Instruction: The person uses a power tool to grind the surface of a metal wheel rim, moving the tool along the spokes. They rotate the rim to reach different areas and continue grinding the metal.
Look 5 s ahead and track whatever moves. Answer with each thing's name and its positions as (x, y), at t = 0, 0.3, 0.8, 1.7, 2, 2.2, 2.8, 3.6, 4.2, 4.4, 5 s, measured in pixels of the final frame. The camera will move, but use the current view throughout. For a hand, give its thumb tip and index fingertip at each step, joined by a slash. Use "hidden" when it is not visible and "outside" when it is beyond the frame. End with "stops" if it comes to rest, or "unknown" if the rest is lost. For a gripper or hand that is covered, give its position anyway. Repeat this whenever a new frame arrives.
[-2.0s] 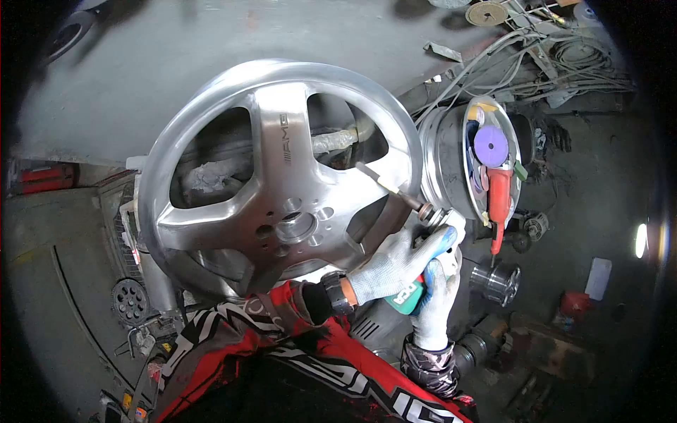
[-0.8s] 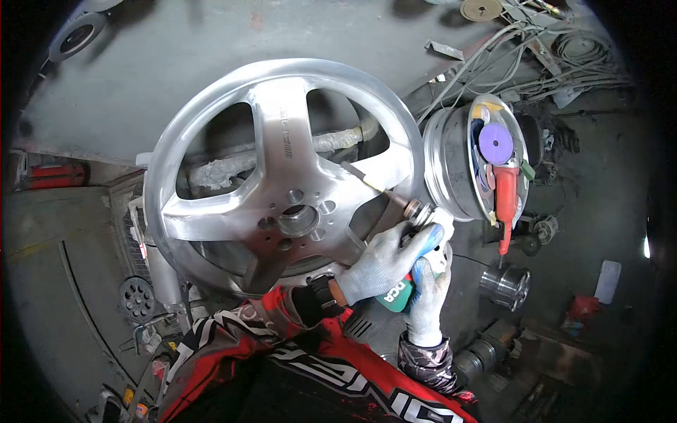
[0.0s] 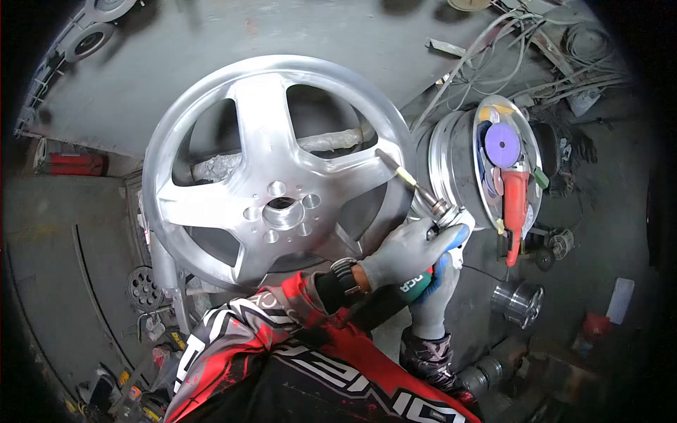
green DCA angle grinder with sanding shaft: (426, 264) (397, 268) (409, 260) (405, 266) (409, 264) (400, 271) (406, 272) (377, 276) (396, 271) (381, 273) (391, 271)
left hand: (451, 239)/(446, 228) (413, 243)/(412, 233) (447, 237)/(426, 223) (419, 232)/(415, 217) (432, 240)/(427, 227) (409, 250)/(423, 234) (418, 251)/(431, 230) (388, 260)/(398, 244) (409, 245)/(410, 230) (389, 257)/(399, 236) (413, 240)/(387, 234)
right hand: (439, 251)/(442, 230) (408, 259)/(407, 239) (439, 248)/(422, 227) (405, 256)/(416, 231) (423, 251)/(420, 232) (405, 261)/(415, 244) (413, 258)/(440, 233) (377, 271)/(383, 254) (379, 258)/(399, 238) (374, 263)/(372, 242) (378, 256)/(382, 234)

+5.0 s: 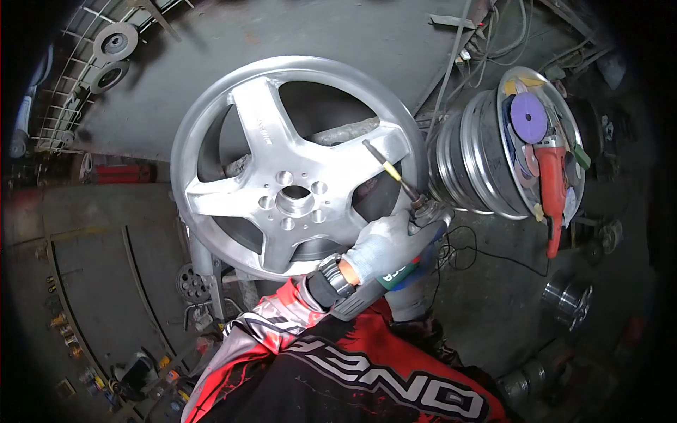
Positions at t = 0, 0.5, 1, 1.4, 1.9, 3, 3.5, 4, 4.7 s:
green DCA angle grinder with sanding shaft: (405, 259) (398, 264) (389, 266) (405, 261) (392, 266) (386, 264) (419, 255) (432, 247) (431, 247)
left hand: (427, 226)/(403, 221) (416, 236)/(416, 222) (404, 251)/(412, 230) (420, 244)/(431, 226) (406, 248)/(417, 229) (405, 240)/(409, 223) (431, 234)/(450, 215) (444, 223)/(462, 202) (449, 220)/(452, 202)
right hand: (388, 242)/(396, 220) (388, 257)/(400, 231) (373, 264)/(394, 240) (381, 253)/(412, 230) (395, 255)/(396, 235) (396, 251)/(399, 234) (397, 248)/(433, 227) (446, 232)/(450, 213) (438, 233)/(456, 209)

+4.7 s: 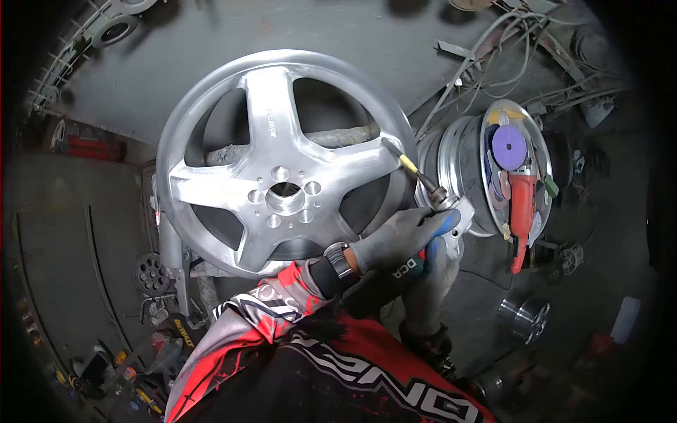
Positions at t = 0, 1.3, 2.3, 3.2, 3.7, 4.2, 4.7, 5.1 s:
green DCA angle grinder with sanding shaft: (419, 254) (369, 272) (381, 270) (464, 321) (462, 322) (429, 251) (424, 226) (419, 221)
left hand: (440, 230)/(441, 214) (386, 242)/(399, 235) (397, 236)/(410, 228) (187, 139)/(172, 135) (180, 177)/(166, 169) (322, 223)/(326, 203) (437, 179)/(448, 179) (434, 199)/(451, 166)
right hand: (428, 241)/(442, 221) (377, 263)/(408, 243) (385, 255)/(419, 233) (497, 336)/(476, 286) (498, 332)/(477, 284) (464, 233)/(441, 210) (464, 204)/(456, 185) (454, 193)/(435, 185)

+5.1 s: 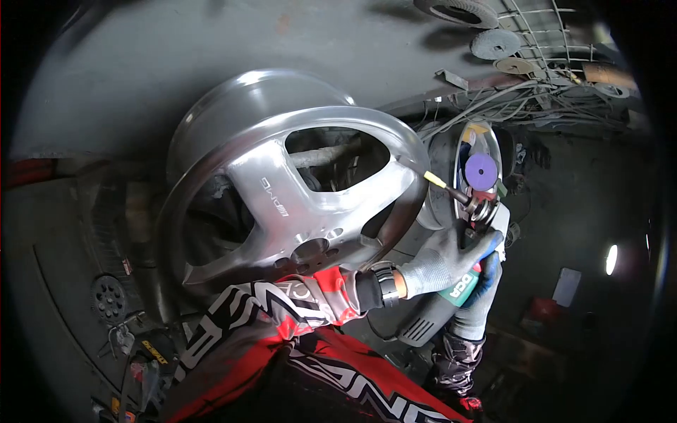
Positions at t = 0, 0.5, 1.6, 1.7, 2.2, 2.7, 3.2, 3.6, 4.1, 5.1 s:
green DCA angle grinder with sanding shaft: (467, 266) (469, 268) (468, 269) (468, 272) (466, 272) (460, 269) (463, 269) (459, 270) (454, 274) (459, 271)
left hand: (481, 253)/(490, 226) (474, 256)/(496, 226) (474, 253)/(488, 233) (478, 253)/(491, 236) (480, 253)/(495, 237) (478, 247)/(477, 231) (481, 249)/(484, 236) (473, 249)/(478, 236) (473, 252)/(474, 239) (475, 248)/(471, 234)
right hand: (493, 248)/(474, 237) (496, 250)/(479, 234) (485, 255)/(484, 234) (486, 257)/(486, 237) (479, 262)/(484, 242) (478, 262)/(482, 240) (480, 257)/(485, 239) (476, 262)/(481, 242) (469, 268)/(475, 245) (474, 261)/(478, 241)

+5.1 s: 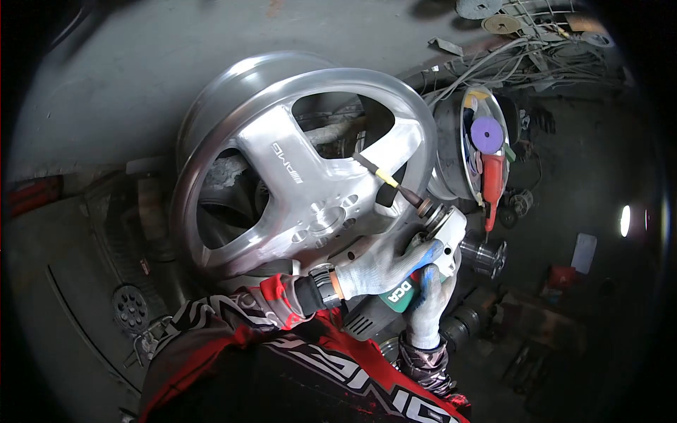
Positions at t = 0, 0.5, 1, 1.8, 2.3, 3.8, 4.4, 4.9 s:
green DCA angle grinder with sanding shaft: (415, 273) (413, 275) (416, 271) (406, 278) (418, 273) (397, 291) (429, 261) (396, 292)
left hand: (430, 250)/(433, 230) (430, 252)/(443, 236) (430, 252)/(438, 228) (422, 252)/(426, 232) (438, 253)/(441, 239) (403, 279)/(419, 259) (438, 249)/(451, 229) (401, 285)/(422, 265)
right hand: (428, 265)/(447, 235) (425, 265)/(450, 236) (429, 263)/(451, 233) (419, 269)/(440, 238) (433, 263)/(452, 236) (411, 285)/(427, 251) (452, 251)/(450, 229) (412, 287)/(421, 254)

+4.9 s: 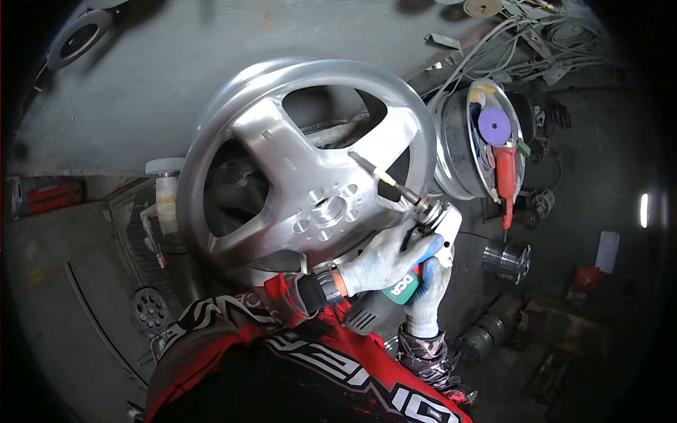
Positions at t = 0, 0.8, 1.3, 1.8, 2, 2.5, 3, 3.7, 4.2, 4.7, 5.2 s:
green DCA angle grinder with sanding shaft: (414, 266) (443, 238) (449, 277) (409, 283) (402, 269) (405, 252) (392, 257) (395, 251) (402, 241) (400, 243) (379, 254)
left hand: (418, 258)/(438, 234) (443, 227)/(461, 206) (463, 264)/(456, 238) (402, 324)/(416, 284) (400, 310)/(416, 268) (400, 287)/(418, 243) (390, 287)/(403, 224) (397, 282)/(410, 235) (405, 276)/(414, 231) (400, 279)/(408, 233) (378, 291)/(393, 249)
right hand: (429, 258)/(438, 230) (466, 225)/(455, 208) (448, 295)/(454, 251) (385, 302)/(431, 246) (381, 284)/(412, 229) (390, 271)/(411, 220) (378, 278)/(394, 229) (380, 277)/(399, 217) (416, 245)/(404, 217) (407, 242)/(398, 221) (395, 249)/(379, 232)

